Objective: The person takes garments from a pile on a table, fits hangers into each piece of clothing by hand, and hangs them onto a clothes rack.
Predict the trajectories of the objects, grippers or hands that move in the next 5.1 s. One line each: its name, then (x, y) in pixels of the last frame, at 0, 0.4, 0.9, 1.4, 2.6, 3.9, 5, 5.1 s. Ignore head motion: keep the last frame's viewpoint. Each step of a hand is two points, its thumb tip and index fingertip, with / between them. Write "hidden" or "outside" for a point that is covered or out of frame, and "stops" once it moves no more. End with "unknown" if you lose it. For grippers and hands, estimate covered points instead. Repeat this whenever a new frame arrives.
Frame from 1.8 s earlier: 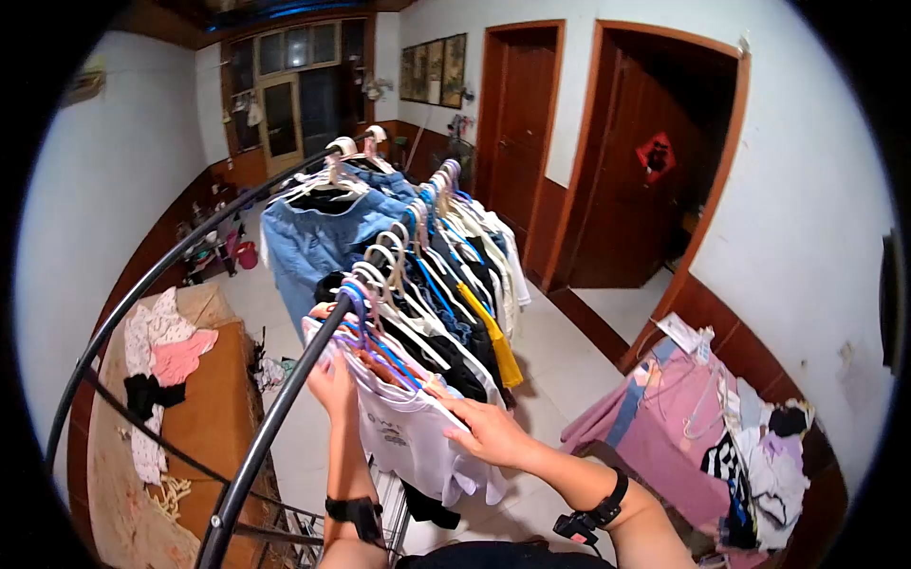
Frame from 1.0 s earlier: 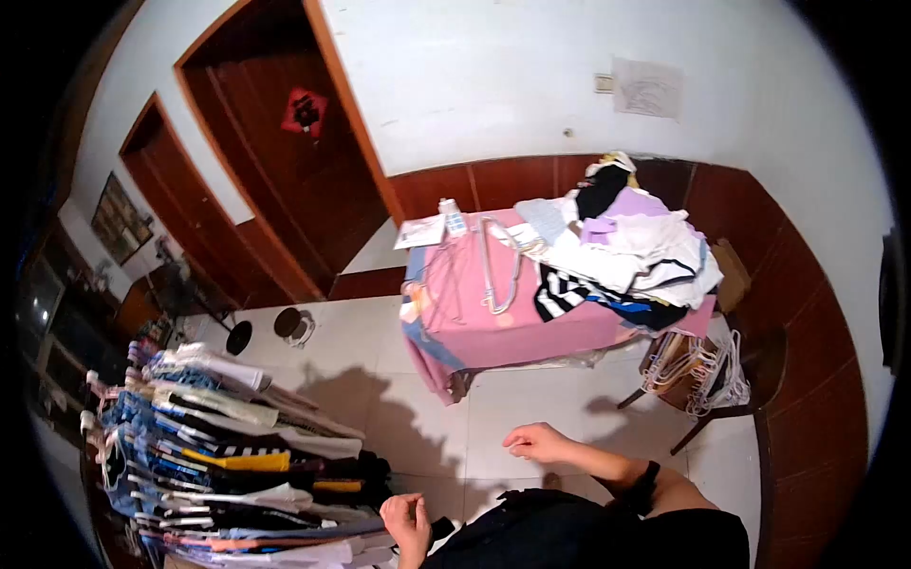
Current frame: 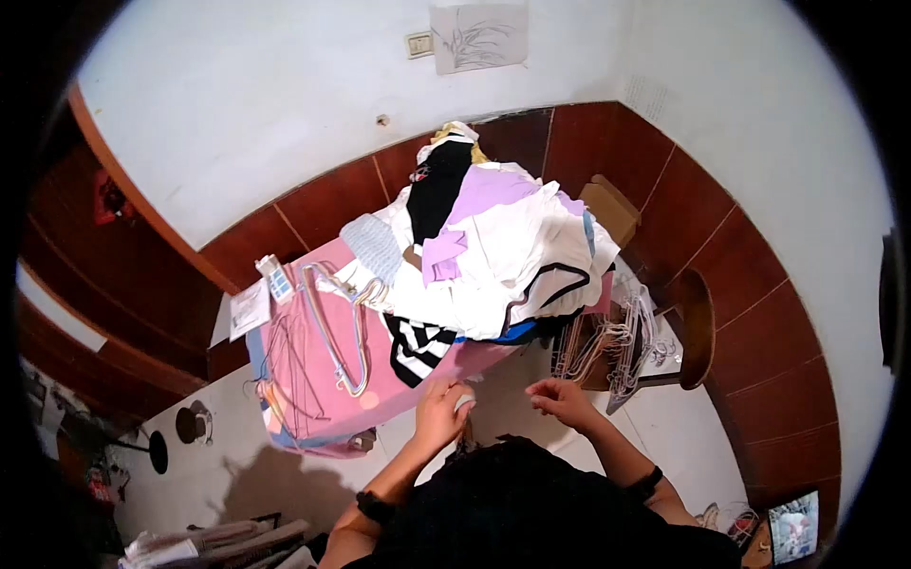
white T-shirt with navy collar: (530, 256) (527, 247) (528, 263) (514, 284) (463, 392) (346, 400) (363, 355) (354, 360)
light blue plastic hanger: (333, 327) (333, 327) (333, 327) (333, 327) (333, 327) (333, 327) (305, 308) (309, 316)
left hand: (469, 408)/(466, 397) (496, 317)/(508, 299) (502, 345)/(520, 329) (559, 332)/(569, 297) (395, 405)/(389, 396) (283, 431)/(285, 429) (322, 330)/(322, 330) (314, 341)/(312, 338)
right hand: (536, 403)/(531, 397) (522, 354)/(520, 348) (547, 286)/(529, 292) (532, 343)/(528, 326) (537, 318)/(520, 312) (349, 336)/(343, 335) (310, 293)/(308, 291) (308, 296)/(304, 298)

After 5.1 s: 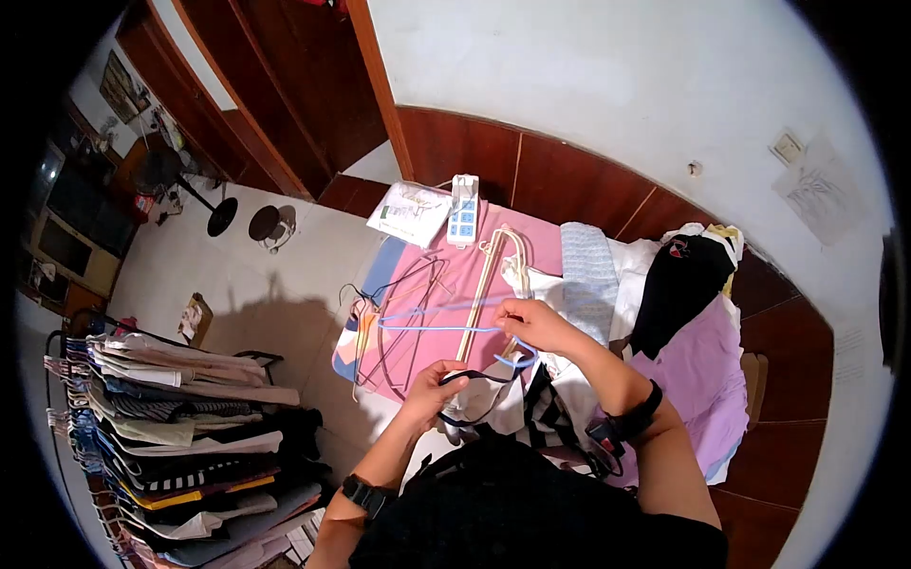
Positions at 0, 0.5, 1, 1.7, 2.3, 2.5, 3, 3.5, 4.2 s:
white T-shirt with navy collar: (484, 404) (406, 464) (366, 551) outside outside outside outside outside outside
light blue plastic hanger: (477, 316) (472, 425) (432, 514) (432, 557) outside outside (369, 537) (376, 544) (419, 526)
left hand: (467, 377)/(466, 364) (360, 442)/(367, 427) (337, 537)/(351, 535) outside outside outside outside (342, 568)/(341, 563) outside/(329, 553)
right hand: (502, 329)/(495, 323) (518, 462)/(511, 455) (421, 551)/(421, 538) outside (458, 537)/(459, 530) (477, 513)/(474, 508) (531, 551)/(537, 533) outside outside

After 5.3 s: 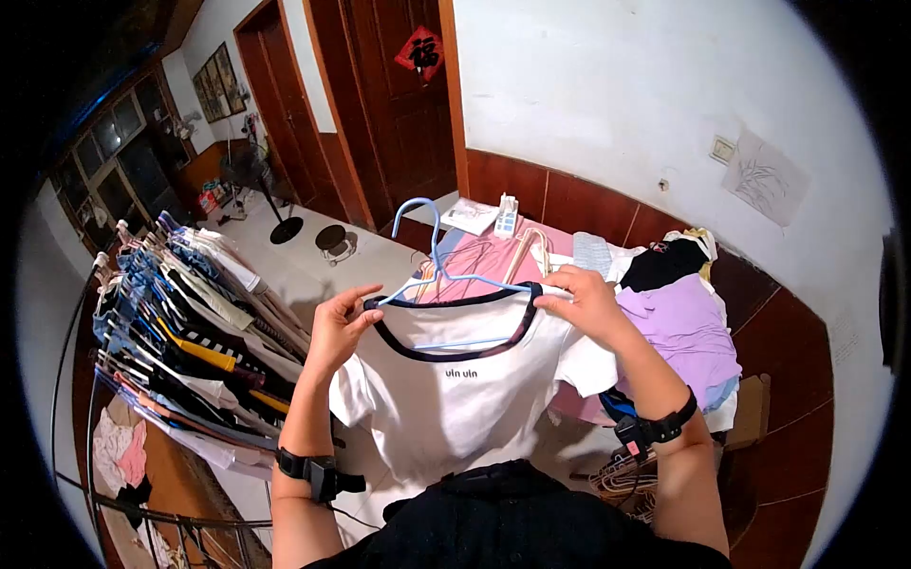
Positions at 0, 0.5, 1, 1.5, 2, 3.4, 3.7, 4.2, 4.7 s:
white T-shirt with navy collar: (463, 398) (495, 404) (493, 385) (451, 413) (373, 470) (311, 499) (255, 478) (201, 447) (210, 442)
light blue plastic hanger: (448, 303) (483, 346) (498, 322) (420, 350) (327, 448) (225, 480) (172, 458) (119, 413) (132, 401)
left hand: (380, 311)/(377, 291) (381, 389)/(372, 386) (396, 355)/(381, 336) (314, 374)/(306, 373) (262, 466)/(258, 462) (203, 500)/(197, 495) (161, 469)/(157, 464) (119, 420)/(115, 413) (132, 411)/(129, 404)
right hand: (543, 297)/(545, 283) (573, 325)/(574, 317) (594, 319)/(594, 314) (592, 337)/(584, 319) (407, 438)/(400, 425) (272, 469)/(261, 472) (194, 453)/(190, 453) (129, 423)/(127, 421) (141, 421)/(140, 417)

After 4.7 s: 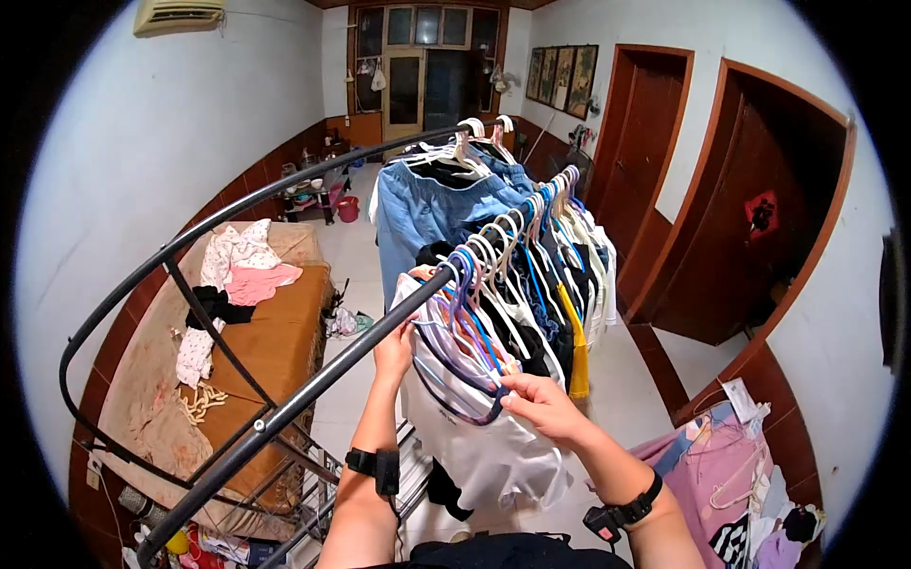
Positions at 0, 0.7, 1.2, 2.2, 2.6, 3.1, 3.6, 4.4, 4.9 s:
white T-shirt with navy collar: (484, 441) (472, 459) stops
left hand: (408, 323)/(412, 313) (488, 499)/(486, 496) (646, 548)/(644, 545) (754, 554)/(766, 553) outside outside unknown
right hand: (502, 400)/(490, 385) (628, 521)/(622, 514) outside (761, 566)/(757, 565) outside unknown

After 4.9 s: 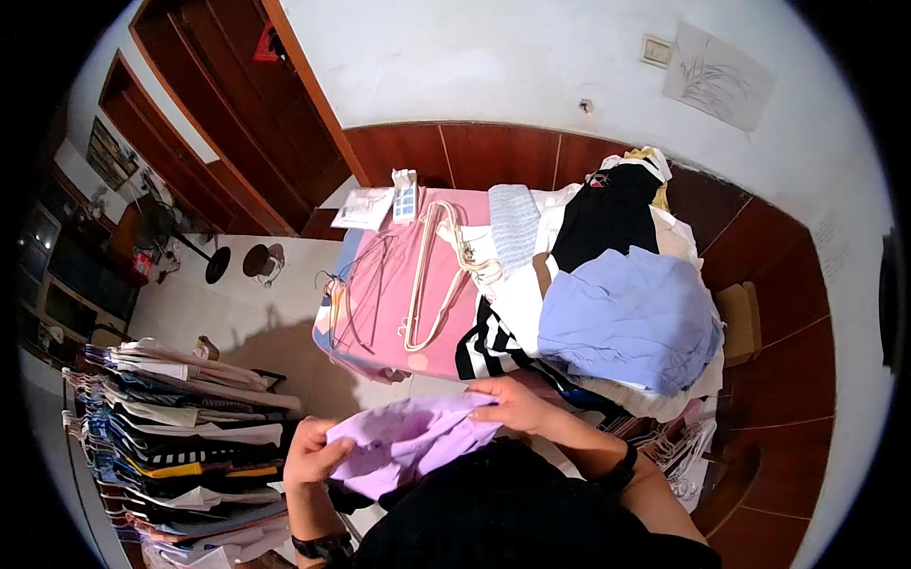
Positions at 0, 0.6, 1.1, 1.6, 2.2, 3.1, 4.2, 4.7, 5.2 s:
lilac polo shirt: (413, 438) (478, 349) (471, 342) (460, 350) (454, 365) (326, 431) (271, 527) (284, 531) (282, 515)
cream plastic hanger: (437, 275) (437, 275) (439, 269) (405, 285) (373, 246) (366, 395) (291, 506) (265, 507) (244, 505)
cream plastic hanger: (440, 277) (440, 277) (440, 277) (409, 290) stops
left hand: (352, 437)/(353, 443) (432, 329)/(443, 319) (432, 325)/(439, 319) (416, 331)/(425, 319) (407, 355)/(408, 347) (275, 419)/(271, 407) (260, 526)/(254, 514) (239, 520)/(233, 508) (216, 527)/(206, 518)
right hand: (469, 414)/(457, 402) (464, 291)/(466, 284) (458, 268)/(457, 265) (423, 292)/(429, 287) (400, 264)/(410, 262) (404, 401)/(371, 376) (273, 507)/(273, 503) (276, 506)/(271, 505) (294, 471)/(274, 452)

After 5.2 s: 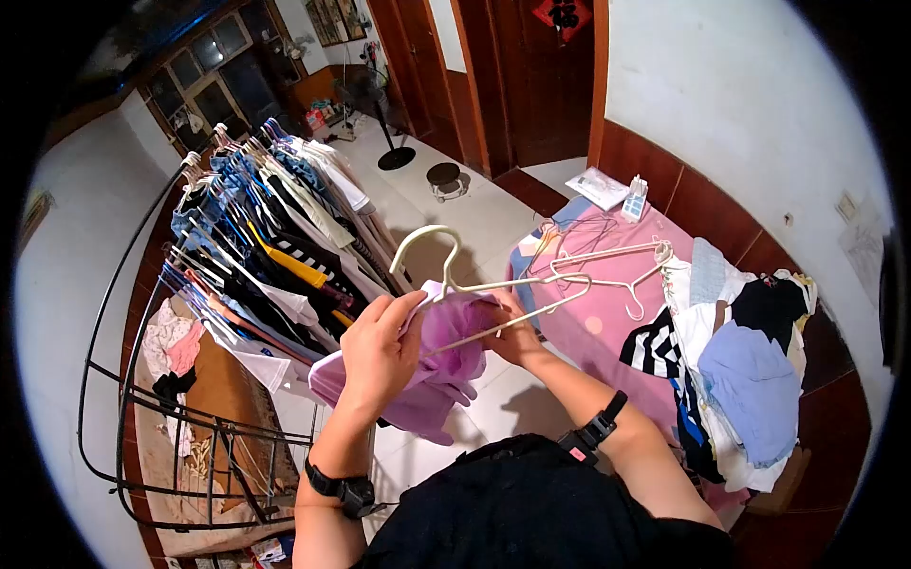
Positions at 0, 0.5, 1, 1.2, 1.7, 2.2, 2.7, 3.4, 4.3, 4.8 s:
lilac polo shirt: (434, 363) (439, 374) (431, 377) (431, 372) (429, 373) (432, 401) (440, 392) (389, 377) (387, 457) (326, 471)
cream plastic hanger: (455, 316) (400, 344) (394, 353) (394, 354) (385, 358) (398, 369) (406, 370) (347, 337) (345, 420) (298, 455)
left hand: (412, 313)/(417, 294) (382, 341)/(379, 327) (376, 343)/(371, 346) (382, 345)/(375, 347) (373, 350)/(370, 354) (385, 364)/(383, 365) (382, 408)/(375, 390) (310, 400)/(301, 385) (319, 459)/(309, 435) (286, 480)/(276, 462)
right hand: (480, 331)/(480, 302) (510, 309)/(496, 312) (521, 318)/(506, 308) (524, 313)/(507, 300) (509, 314)/(497, 286) (461, 349)/(447, 339) (475, 338)/(469, 330) (427, 295)/(417, 284) (415, 388)/(405, 376) (374, 456)/(373, 456)

